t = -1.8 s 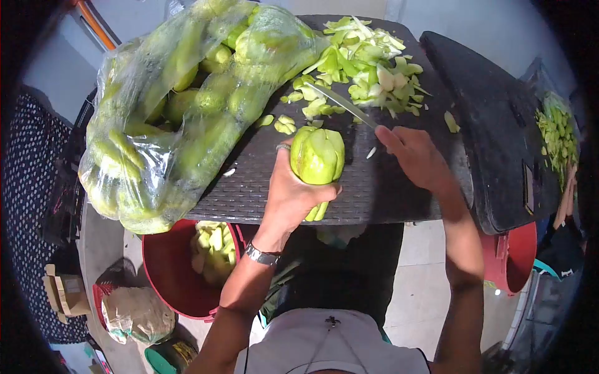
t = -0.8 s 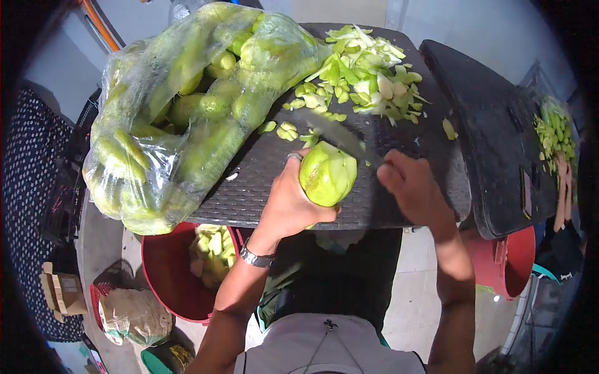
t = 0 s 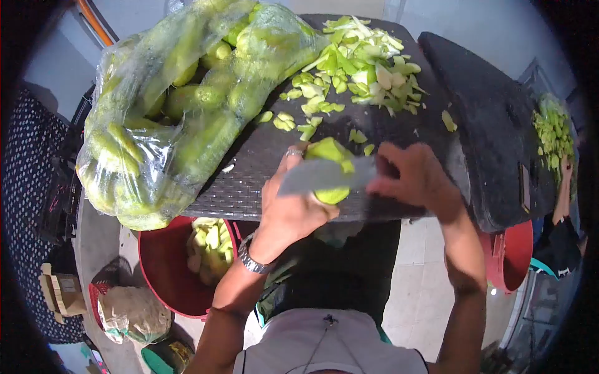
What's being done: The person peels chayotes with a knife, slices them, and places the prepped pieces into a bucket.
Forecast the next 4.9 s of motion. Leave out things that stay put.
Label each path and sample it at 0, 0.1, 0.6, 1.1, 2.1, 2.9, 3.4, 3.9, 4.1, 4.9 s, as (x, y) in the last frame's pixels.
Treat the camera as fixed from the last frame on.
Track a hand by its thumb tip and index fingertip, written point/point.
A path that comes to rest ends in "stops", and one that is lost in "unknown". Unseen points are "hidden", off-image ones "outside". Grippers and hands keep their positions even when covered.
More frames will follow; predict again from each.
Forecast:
partly peeled green chayote: (329, 161) (335, 176) (337, 178) (330, 159) (313, 186) (316, 174) (315, 165) (323, 186) (322, 158) (324, 148)
large kitchen knife: (337, 174) (367, 126) (326, 161) (316, 184) (321, 180) (300, 213) (314, 195) (315, 171) (307, 189) (316, 171)
left hand: (328, 205)/(312, 156) (335, 210)/(314, 154) (335, 197)/(318, 142) (343, 207)/(317, 143) (281, 151)/(321, 144) (284, 159)/(325, 151) (280, 160)/(315, 148) (292, 167)/(319, 154) (285, 161)/(328, 143) (283, 154)/(309, 147)
right hand: (373, 175)/(380, 167) (390, 157)/(390, 150) (372, 164)/(368, 150) (356, 205)/(376, 183) (348, 209)/(372, 192) (325, 242)/(357, 203) (343, 215)/(368, 192) (347, 196)/(365, 182) (344, 212)/(366, 188) (348, 188)/(366, 171)

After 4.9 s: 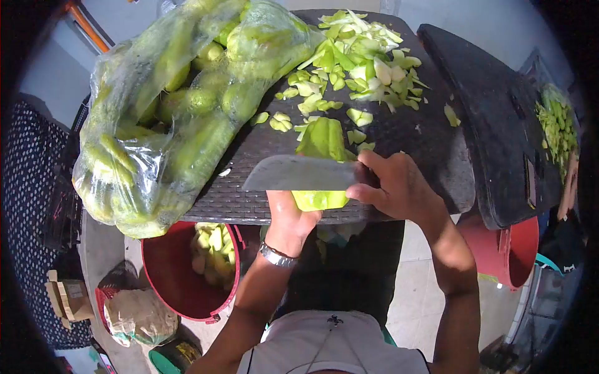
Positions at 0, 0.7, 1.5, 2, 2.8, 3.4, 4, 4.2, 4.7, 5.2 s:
partly peeled green chayote: (321, 150) (297, 173) (314, 151) (304, 74) (307, 85) (313, 88) (308, 85) (310, 92) (312, 103) (313, 87)
large kitchen knife: (313, 174) (339, 149) (290, 193) (307, 86) (295, 118) (314, 114) (298, 121) (293, 128) (322, 84) (303, 114)
left hand: (278, 158)/(305, 149) (259, 157)/(293, 148) (291, 134)/(320, 131) (280, 69)/(300, 67) (288, 70)/(313, 70) (298, 78)/(307, 71) (288, 71)/(312, 69) (288, 76)/(320, 77) (293, 79)/(318, 77) (290, 76)/(311, 78)
right hand: (346, 191)/(366, 172) (359, 190)/(378, 174) (323, 219)/(358, 186) (330, 112)/(355, 98) (320, 138)/(348, 116) (337, 127)/(360, 110) (322, 142)/(349, 119) (319, 145)/(346, 120) (340, 117)/(366, 105) (329, 134)/(352, 114)

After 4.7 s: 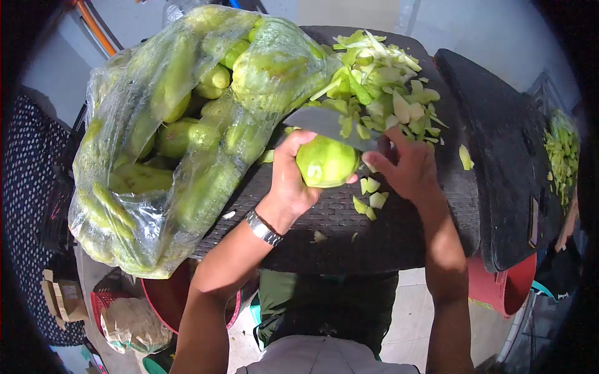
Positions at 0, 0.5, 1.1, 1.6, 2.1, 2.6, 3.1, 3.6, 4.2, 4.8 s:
partly peeled green chayote: (328, 154) (330, 135) (332, 158) (336, 157) (324, 143) (330, 136) (319, 123) (327, 147) (332, 155) (330, 142)
large kitchen knife: (339, 128) (317, 164) (330, 142) (329, 148) (361, 97) (306, 167) (322, 148) (349, 116) (335, 137) (357, 99)
left hand: (309, 127)/(336, 122) (306, 122)/(328, 122) (308, 128)/(332, 130) (300, 133)/(336, 133) (292, 111)/(327, 111) (310, 123)/(342, 125) (297, 127)/(305, 117) (309, 128)/(325, 118) (310, 138)/(323, 121) (309, 128)/(330, 124)
right hand: (356, 169)/(384, 155) (344, 192)/(370, 166) (354, 170)/(377, 158) (355, 174)/(379, 153) (378, 133)/(388, 143) (331, 193)/(365, 174) (343, 178)/(371, 164) (364, 155)/(388, 149) (358, 163)/(382, 156) (375, 135)/(389, 138)

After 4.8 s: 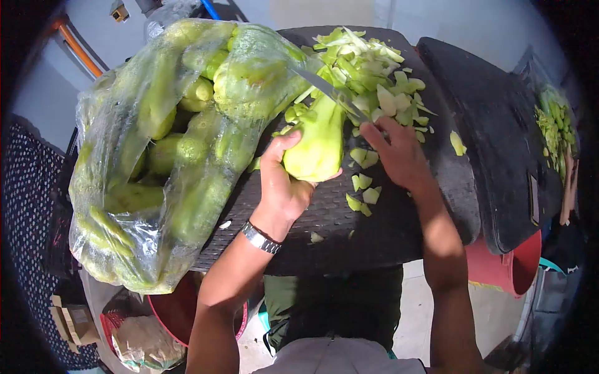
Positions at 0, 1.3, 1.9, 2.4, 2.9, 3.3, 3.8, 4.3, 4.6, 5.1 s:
partly peeled green chayote: (315, 143) (310, 129) (312, 128) (313, 148) (313, 140) (306, 144) (305, 135) (309, 131) (318, 127) (332, 157)
large kitchen knife: (339, 97) (303, 152) (313, 143) (326, 120) (363, 101) (319, 119) (287, 177) (310, 152) (309, 155) (355, 90)
left hand: (293, 131)/(314, 125) (285, 129)/(305, 127) (288, 132)/(312, 128) (285, 135)/(320, 129) (282, 129)/(324, 125) (272, 120)/(306, 120) (266, 126)/(316, 121) (271, 137)/(307, 128) (268, 146)/(307, 133) (300, 155)/(340, 135)
right hand: (360, 131)/(375, 132) (330, 179)/(359, 162) (339, 170)/(367, 153) (346, 151)/(362, 142) (382, 134)/(401, 129) (346, 153)/(363, 149) (317, 199)/(347, 168) (340, 174)/(363, 153) (340, 184)/(360, 156) (374, 127)/(389, 121)

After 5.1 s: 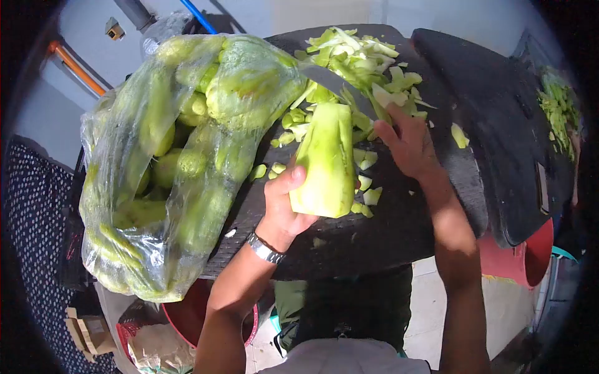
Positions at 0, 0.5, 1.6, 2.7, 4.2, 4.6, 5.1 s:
partly peeled green chayote: (325, 163) (311, 143) (307, 153) (296, 146) (300, 159) (296, 151) (298, 149)
large kitchen knife: (346, 92) (298, 183) (349, 98) (281, 182) (323, 123) (354, 105) (316, 113)
left hand: (290, 164)/(333, 139) (276, 150)/(307, 140) (259, 144)/(317, 130) (280, 136)/(304, 132) (268, 128)/(308, 124) (264, 130)/(308, 121) (273, 131)/(303, 126)
right hand: (367, 127)/(384, 119) (334, 198)/(352, 165) (366, 124)/(387, 115) (316, 206)/(339, 161) (352, 149)/(370, 129) (377, 126)/(397, 114) (354, 164)/(340, 144)

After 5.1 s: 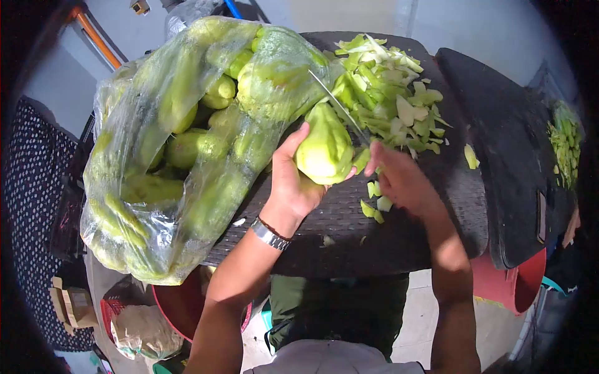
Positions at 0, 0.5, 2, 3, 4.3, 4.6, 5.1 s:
partly peeled green chayote: (324, 147) (326, 144) (338, 140) (337, 158) (336, 138) (333, 130) (335, 156)
large kitchen knife: (344, 114) (302, 174) (321, 167) (342, 134) (313, 168) (331, 150) (350, 121)
left hand: (302, 125)/(330, 125) (305, 129)/(331, 128) (306, 133)/(333, 135) (308, 130)/(336, 131) (311, 135)/(331, 132) (308, 137)/(334, 133) (314, 138)/(349, 134)
right hand: (374, 169)/(363, 148) (334, 200)/(359, 172) (354, 187)/(377, 162) (366, 164)/(385, 159) (347, 194)/(367, 165) (358, 181)/(378, 152) (374, 151)/(386, 149)

